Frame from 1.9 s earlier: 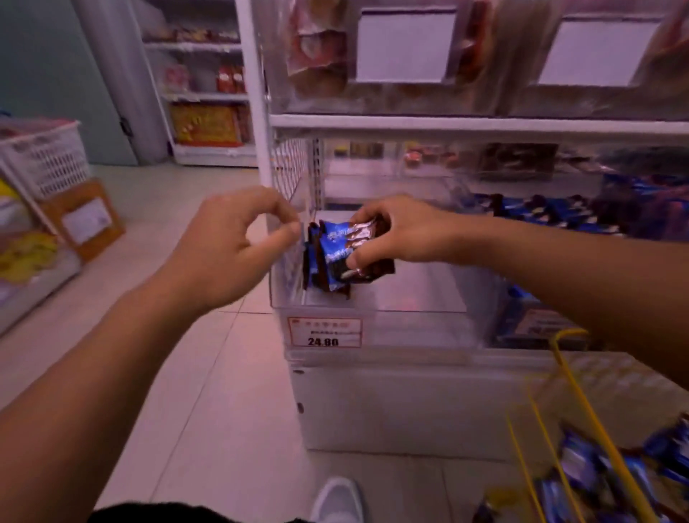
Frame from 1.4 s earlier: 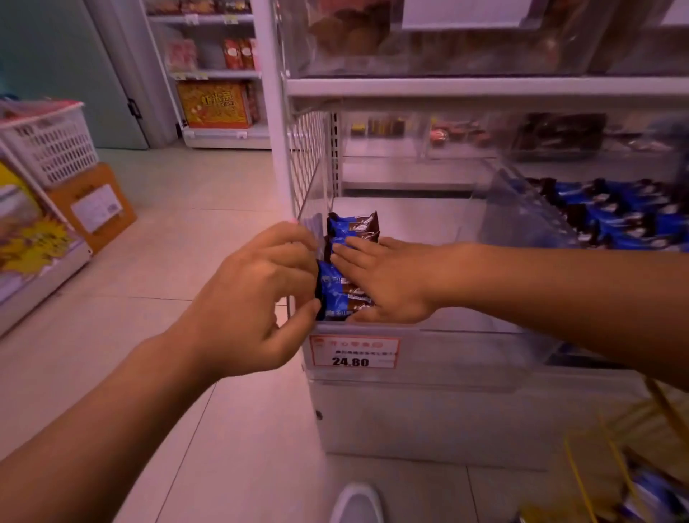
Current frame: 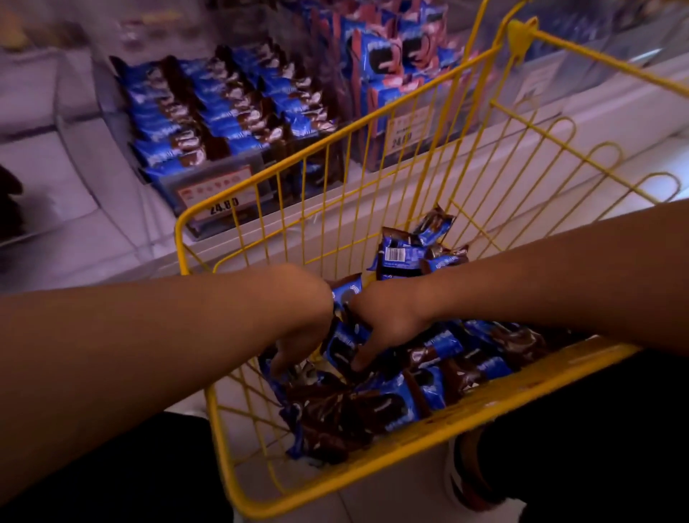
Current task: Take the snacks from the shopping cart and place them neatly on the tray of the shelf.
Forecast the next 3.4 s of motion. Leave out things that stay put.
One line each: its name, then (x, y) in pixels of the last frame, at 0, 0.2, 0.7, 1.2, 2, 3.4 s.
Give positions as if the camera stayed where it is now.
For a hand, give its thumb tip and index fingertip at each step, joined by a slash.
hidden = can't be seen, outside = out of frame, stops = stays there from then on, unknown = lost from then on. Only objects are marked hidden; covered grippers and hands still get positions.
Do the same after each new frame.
bunch of blue and brown snack packets: hidden (343, 350) (351, 288) (325, 198) (340, 171) (291, 127)
left hand: (290, 371)/(290, 350) (283, 387)/(288, 358) (306, 307)/(311, 286) (291, 236)/(286, 198) (354, 191)/(323, 141) (252, 104)/(290, 78)
right hand: (349, 365)/(365, 332) (357, 364)/(351, 336) (389, 268)/(371, 265) (387, 202)/(356, 178) (364, 175)/(348, 149) (291, 106)/(273, 28)

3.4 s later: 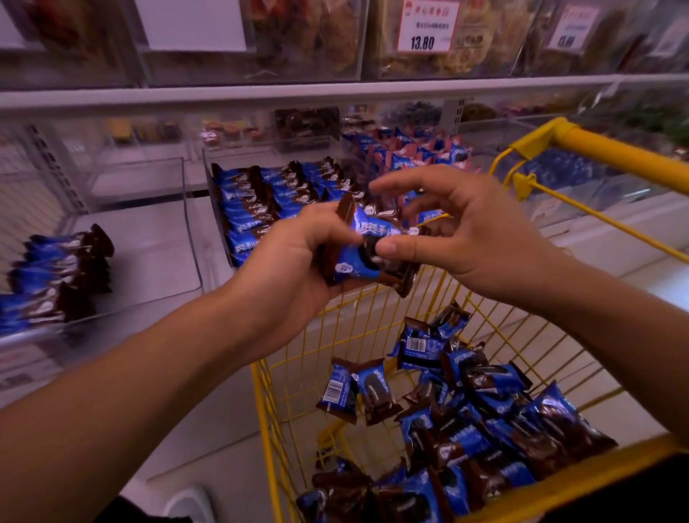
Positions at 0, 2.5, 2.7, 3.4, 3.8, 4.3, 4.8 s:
bunch of blue and brown snack packets: (371, 248) (19, 321) (30, 325) (23, 323) stops
blue and brown snack packet: hidden hidden (49, 284) (128, 223) (123, 236) (127, 236) (131, 236)
left hand: (356, 238)/(371, 213) (14, 343)/(11, 325) (21, 336)/(30, 321) (92, 284)/(76, 251) (105, 291)/(80, 259) (152, 196)/(130, 223) (372, 423)/(350, 378)
right hand: (385, 244)/(371, 189) (54, 323)/(76, 319) (35, 301)/(62, 286) (144, 218)/(142, 205) (140, 226)/(143, 213) (168, 197)/(202, 193) (473, 443)/(444, 370)

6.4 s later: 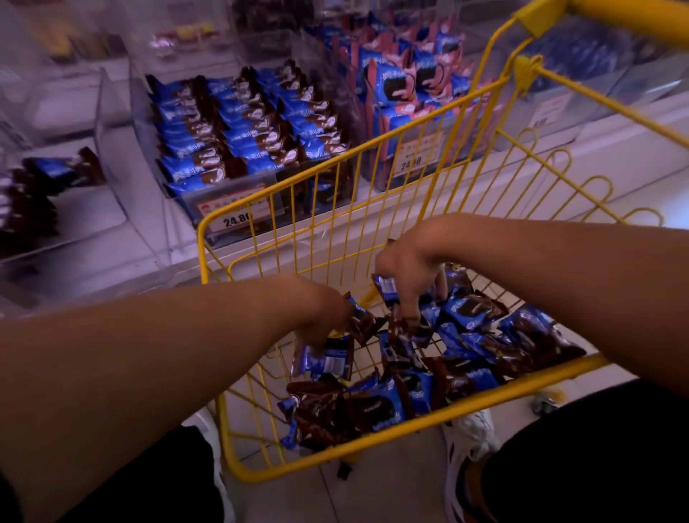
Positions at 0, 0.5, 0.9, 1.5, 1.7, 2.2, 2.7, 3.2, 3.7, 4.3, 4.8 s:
bunch of blue and brown snack packets: (366, 329) (316, 208) (296, 166) (282, 133) (283, 140) (254, 146) (240, 160) (257, 147) (222, 157) outside (64, 188)
left hand: (326, 352)/(339, 322) (271, 194)/(285, 185) (245, 112)/(288, 139) (224, 119)/(269, 154) (253, 113)/(282, 129) (244, 122)/(271, 142) (221, 138)/(278, 140) (227, 114)/(275, 132) (225, 221)/(240, 134) outside (12, 245)/outside
right hand: (409, 323)/(383, 278) (342, 203)/(349, 181) (308, 147)/(309, 152) (306, 81)/(310, 84) (286, 129)/(295, 137) (242, 119)/(260, 104) (255, 162)/(233, 83) (260, 104)/(284, 140) (229, 200)/(231, 91) outside (59, 207)/(68, 173)

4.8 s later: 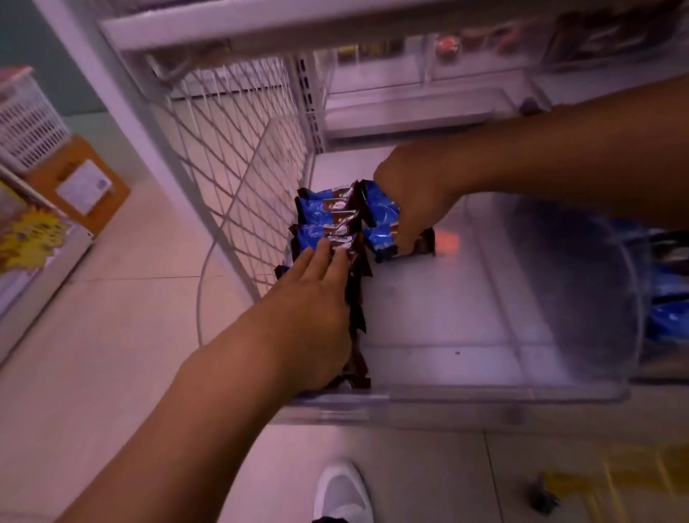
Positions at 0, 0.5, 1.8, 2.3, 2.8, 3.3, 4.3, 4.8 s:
bunch of blue and brown snack packets: (396, 229) (384, 228) (379, 225) stops
left hand: (353, 296)/(347, 230) (380, 306)/(345, 241) outside outside outside outside unknown
right hand: (388, 251)/(404, 210) (418, 239)/(387, 246) outside outside outside unknown

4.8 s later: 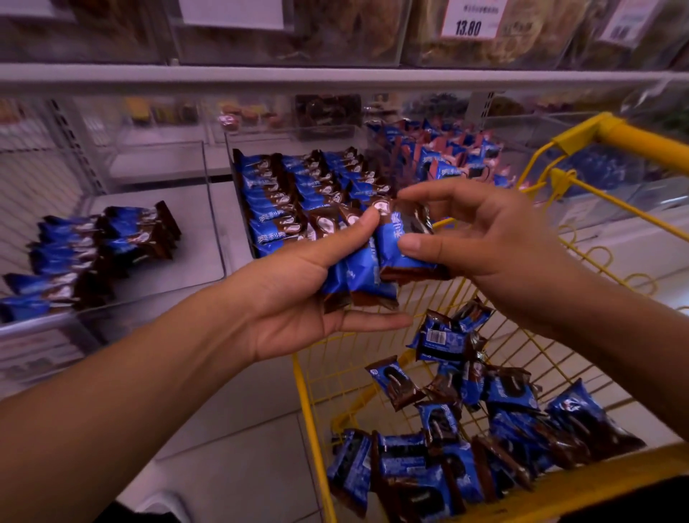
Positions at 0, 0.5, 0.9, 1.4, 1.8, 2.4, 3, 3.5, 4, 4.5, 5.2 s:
bunch of blue and brown snack packets: (371, 253) (332, 288) (217, 262) (108, 226) (120, 271) (142, 270) stops
bunch of blue and brown snack packets: hidden hidden hidden hidden hidden hidden hidden hidden (513, 459) (466, 380) (449, 309)
left hand: (387, 224)/(414, 239) (362, 315)/(386, 265) (216, 288)/(261, 260) (71, 211)/(49, 207) (75, 293)/(86, 285) (102, 253)/(86, 257) (400, 482)/(372, 442) (376, 502)/(370, 473) (376, 503)/(380, 489) (387, 481)/(364, 451) (365, 326)/(363, 308)
right hand: (411, 248)/(402, 193) (380, 292)/(365, 211) (243, 306)/(193, 204) (90, 243)/(123, 223) (122, 296)/(128, 233) (99, 259)/(111, 206) (487, 512)/(465, 455) (499, 489)/(468, 457) (507, 459)/(449, 440) (460, 394)/(434, 368) (441, 312)/(426, 282)

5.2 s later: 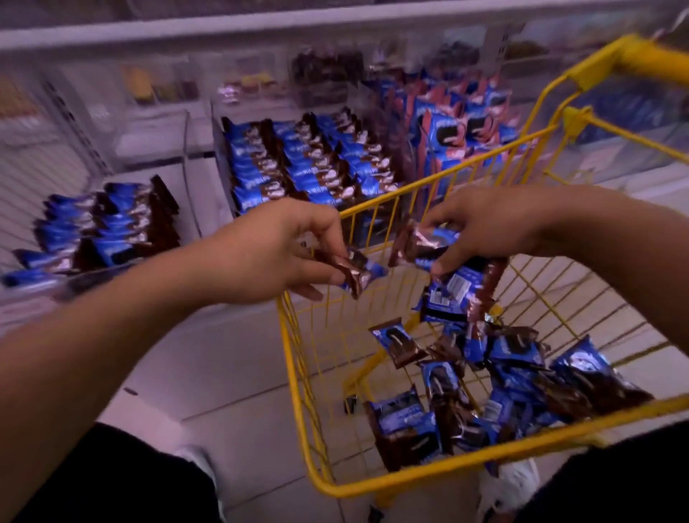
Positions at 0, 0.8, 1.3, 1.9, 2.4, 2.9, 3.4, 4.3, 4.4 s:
bunch of blue and brown snack packets: (431, 267) (380, 234) (389, 270) (368, 200) (338, 205) (346, 213) (339, 207) (106, 233) (117, 251)
left hand: (341, 286)/(337, 267) (334, 231)/(345, 211) (346, 208)/(355, 214) (363, 220)/(356, 221) (313, 201)/(339, 205) (333, 208)/(306, 171) (319, 188)/(287, 144) outside (33, 214)/(53, 206)
right hand: (426, 272)/(414, 243) (372, 228)/(371, 210) (385, 268)/(360, 234) (389, 156)/(403, 117) (365, 225)/(370, 214) (367, 206)/(354, 214) (358, 170)/(369, 203) (75, 255)/(120, 227) (94, 278)/(125, 243)

